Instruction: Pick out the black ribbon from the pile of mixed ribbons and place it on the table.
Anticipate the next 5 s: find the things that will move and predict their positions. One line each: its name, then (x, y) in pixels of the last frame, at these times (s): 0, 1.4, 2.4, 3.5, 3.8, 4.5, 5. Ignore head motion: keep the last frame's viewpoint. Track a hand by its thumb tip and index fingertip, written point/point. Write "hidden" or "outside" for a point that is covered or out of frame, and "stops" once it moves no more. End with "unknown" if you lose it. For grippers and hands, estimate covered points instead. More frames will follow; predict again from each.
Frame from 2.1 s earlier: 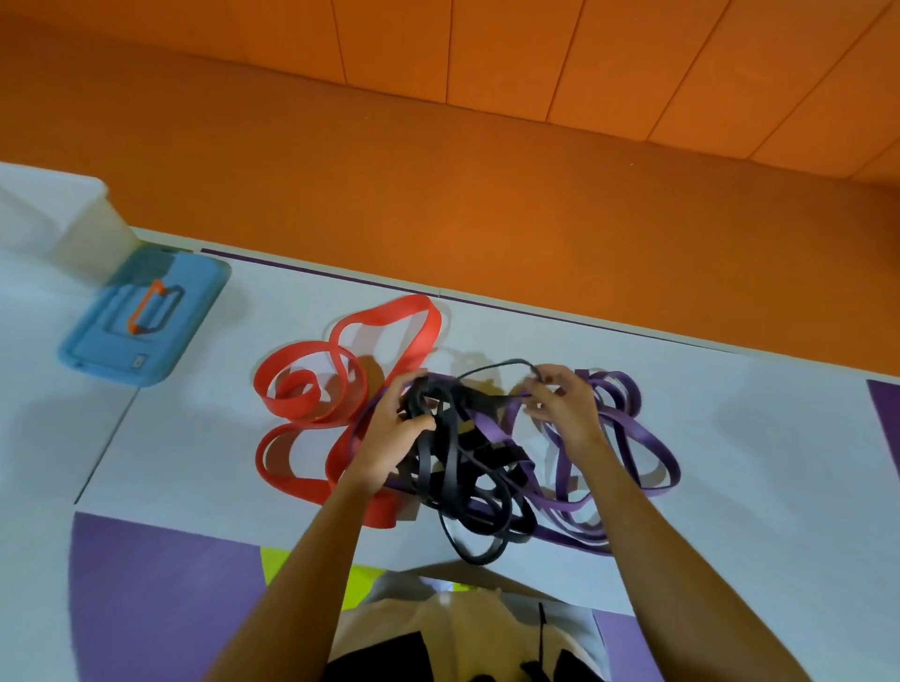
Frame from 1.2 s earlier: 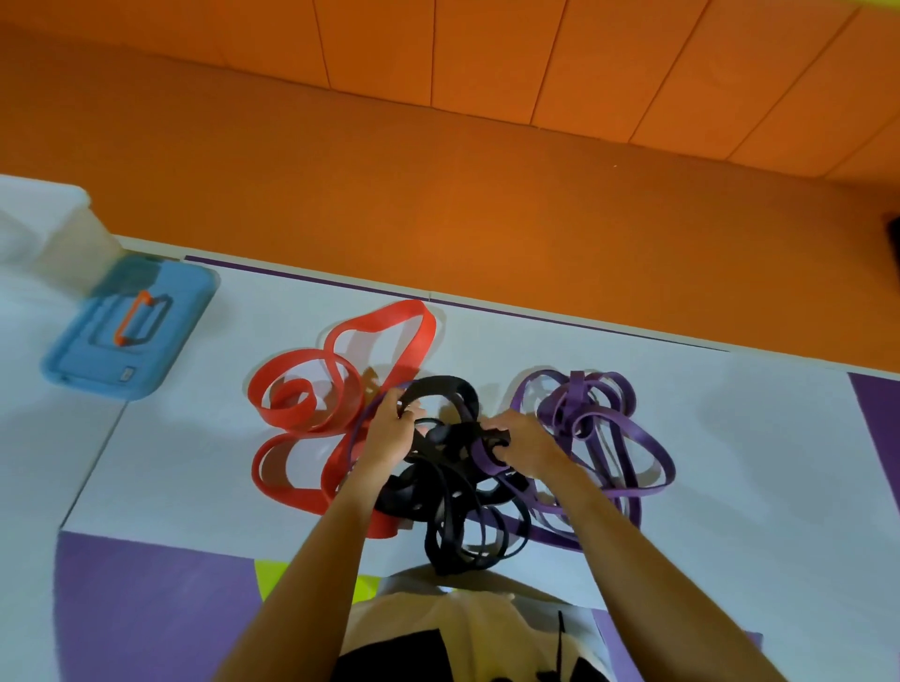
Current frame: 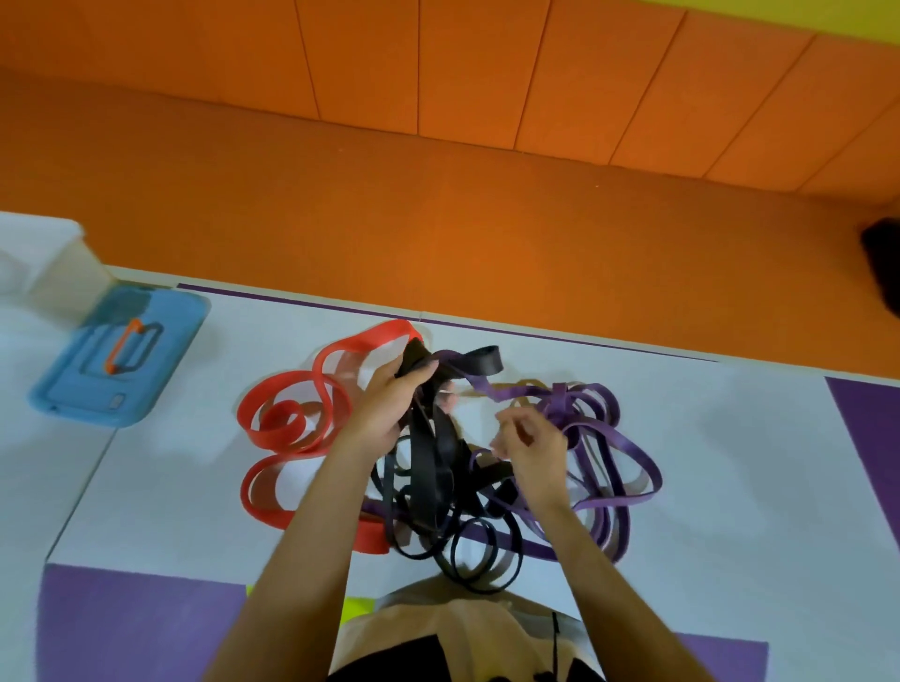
black ribbon bundle: (442, 457) (445, 486) (442, 487) (432, 453) (449, 450) (464, 405) (457, 368)
purple ribbon bundle: (584, 450) (582, 455) (572, 448) (561, 453) (573, 456) (556, 475) (556, 475)
left hand: (436, 365)/(445, 368) (389, 398)/(371, 385) (375, 459)/(369, 452) (420, 391)/(418, 371) (451, 367)/(447, 331) (448, 384)/(439, 324) (485, 350)/(470, 361)
right hand: (507, 421)/(497, 418) (522, 444)/(525, 421) (547, 432)/(537, 442) (518, 465)/(485, 449) (511, 416)/(506, 392) (497, 342)/(492, 342) (472, 352)/(475, 321)

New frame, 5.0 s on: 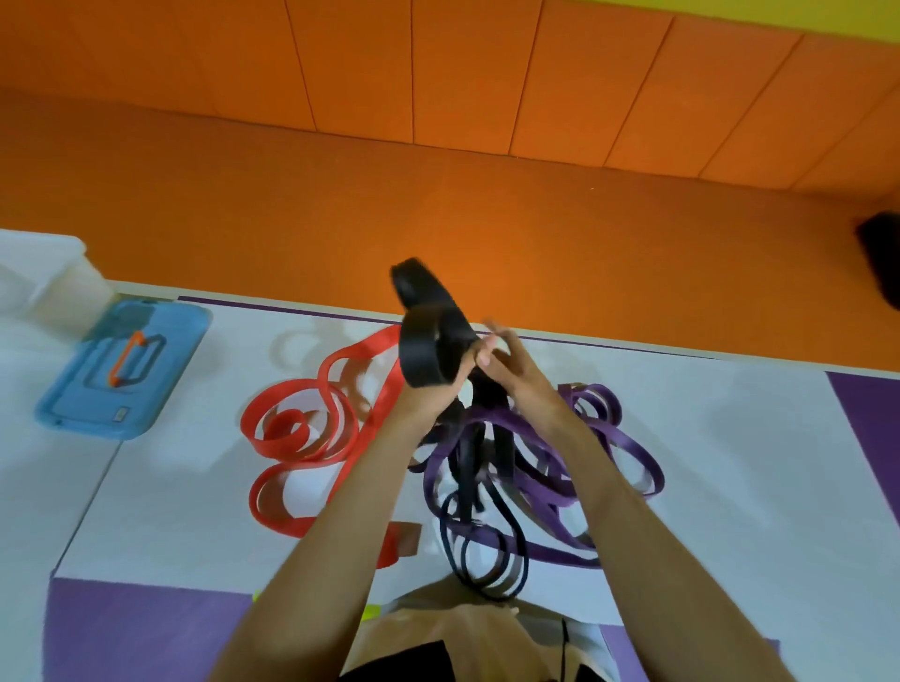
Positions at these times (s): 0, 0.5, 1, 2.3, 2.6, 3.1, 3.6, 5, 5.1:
black ribbon bundle: (457, 373) (476, 391) (467, 384) (447, 452) (451, 442) (430, 424) (439, 426) (445, 375) (452, 381)
purple ribbon bundle: (555, 475) (555, 475) (555, 475) (559, 453) (565, 444) (562, 449) (562, 459) (570, 448) (570, 453)
left hand: (484, 353)/(470, 365) (489, 366)/(482, 363) (500, 406)/(487, 414) (475, 442)/(473, 427) (456, 430)/(451, 424) (426, 400)/(424, 397) (458, 458)/(444, 430) (450, 349)/(433, 336) (456, 353)/(446, 340)
right hand: (471, 356)/(474, 326) (507, 364)/(496, 363) (502, 352)/(502, 339) (564, 449)/(554, 440) (553, 454)/(552, 448) (554, 483)/(562, 437) (500, 500)/(494, 501) (515, 476)/(519, 463) (511, 447)/(518, 431)

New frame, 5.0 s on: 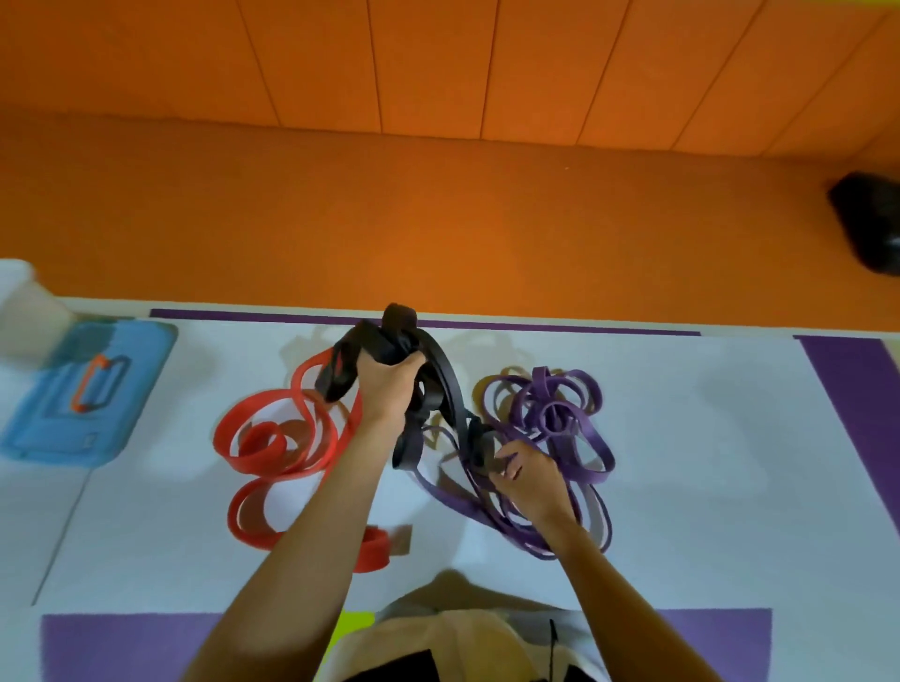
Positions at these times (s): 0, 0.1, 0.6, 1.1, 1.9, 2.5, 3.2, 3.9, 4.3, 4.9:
black ribbon bundle: (415, 377) (421, 382) (457, 357) (425, 385) (399, 431) (389, 432) (421, 372) (356, 386) (15, 466) outside
purple ribbon bundle: (551, 436) (551, 442) (530, 459) (530, 459) (530, 459) (530, 459) (530, 459) (530, 459) (530, 459) hidden
left hand: (418, 350)/(399, 337) (424, 353)/(412, 341) (489, 343)/(486, 326) (435, 408)/(428, 386) (376, 440)/(362, 447) (360, 447)/(355, 448) (362, 421)/(366, 427) (281, 399)/(268, 397) outside outside
right hand: (495, 471)/(499, 457) (489, 443)/(496, 425) (491, 360)/(495, 316) (470, 387)/(464, 367) (434, 437)/(428, 382) (442, 430)/(431, 399) (449, 371)/(440, 348) (371, 361)/(364, 345) (32, 430)/(2, 409) outside

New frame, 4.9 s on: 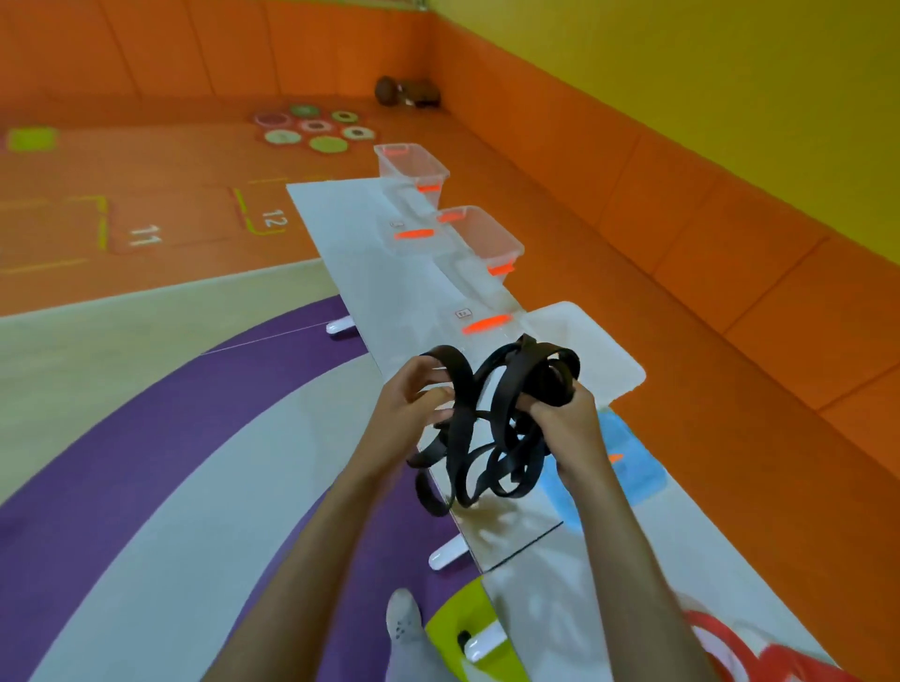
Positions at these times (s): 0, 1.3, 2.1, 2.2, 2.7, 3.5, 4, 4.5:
black ribbon bundle: (501, 411) (343, 110) (347, 167) (346, 173) (349, 179) (350, 182) (353, 196) (348, 179)
left hand: (449, 394)/(455, 376) (324, 86)/(328, 84) (340, 154)/(334, 147) (340, 163)/(335, 160) (339, 173)/(344, 170) (340, 181)/(348, 178) (334, 190)/(349, 190) (332, 177)/(354, 173)
right hand: (514, 402)/(519, 381) (352, 110)/(357, 103) (352, 172)/(360, 170) (350, 176)/(360, 175) (338, 174)/(349, 183) (337, 184)/(343, 188) (330, 203)/(352, 203) (330, 189)/(359, 190)

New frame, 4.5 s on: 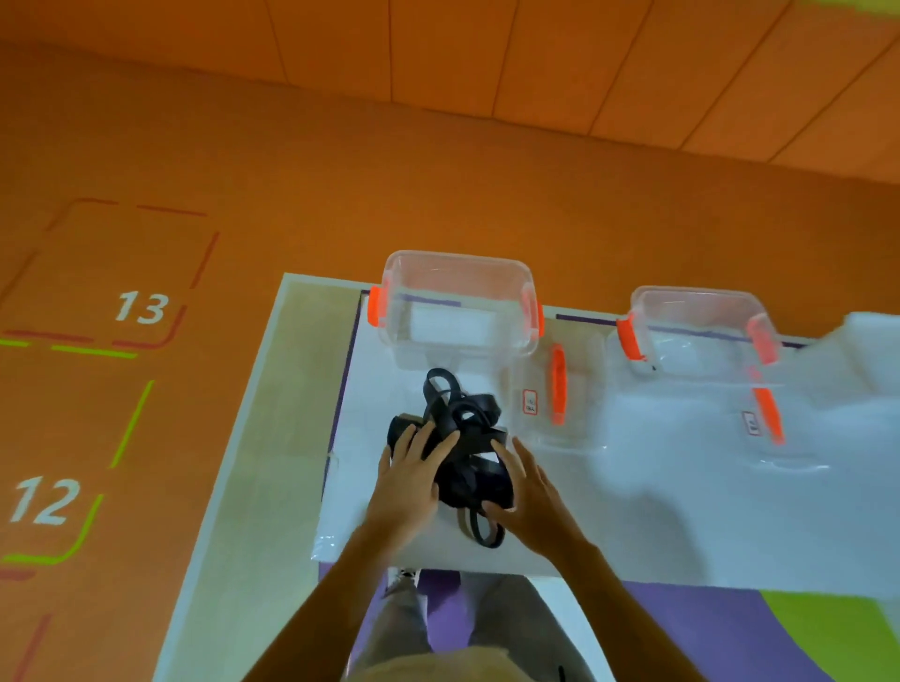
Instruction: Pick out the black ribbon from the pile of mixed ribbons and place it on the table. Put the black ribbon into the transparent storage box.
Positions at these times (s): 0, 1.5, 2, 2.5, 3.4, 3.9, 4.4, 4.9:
left hand: (431, 476)/(452, 427) outside outside outside outside outside outside outside
right hand: (481, 502)/(498, 442) outside outside outside outside outside outside outside

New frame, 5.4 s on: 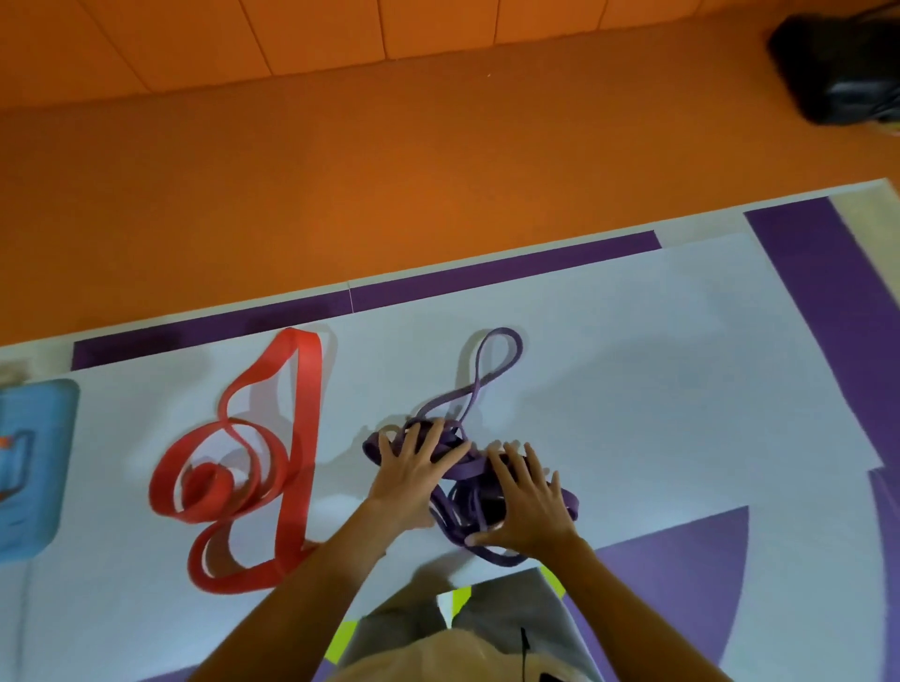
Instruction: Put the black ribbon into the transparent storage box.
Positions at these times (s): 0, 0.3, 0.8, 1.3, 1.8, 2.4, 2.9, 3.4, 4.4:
purple ribbon bundle: (468, 475) (456, 482) (466, 464) (449, 415) outside outside outside outside outside
left hand: (439, 511)/(461, 438) (443, 514)/(452, 446) (446, 469)/(453, 433) (426, 437)/(412, 379) (43, 593)/outside outside outside outside outside
right hand: (465, 539)/(492, 447) (469, 543)/(481, 466) (489, 484)/(488, 444) (481, 427)/(465, 374) (140, 502)/(44, 451) outside outside outside outside

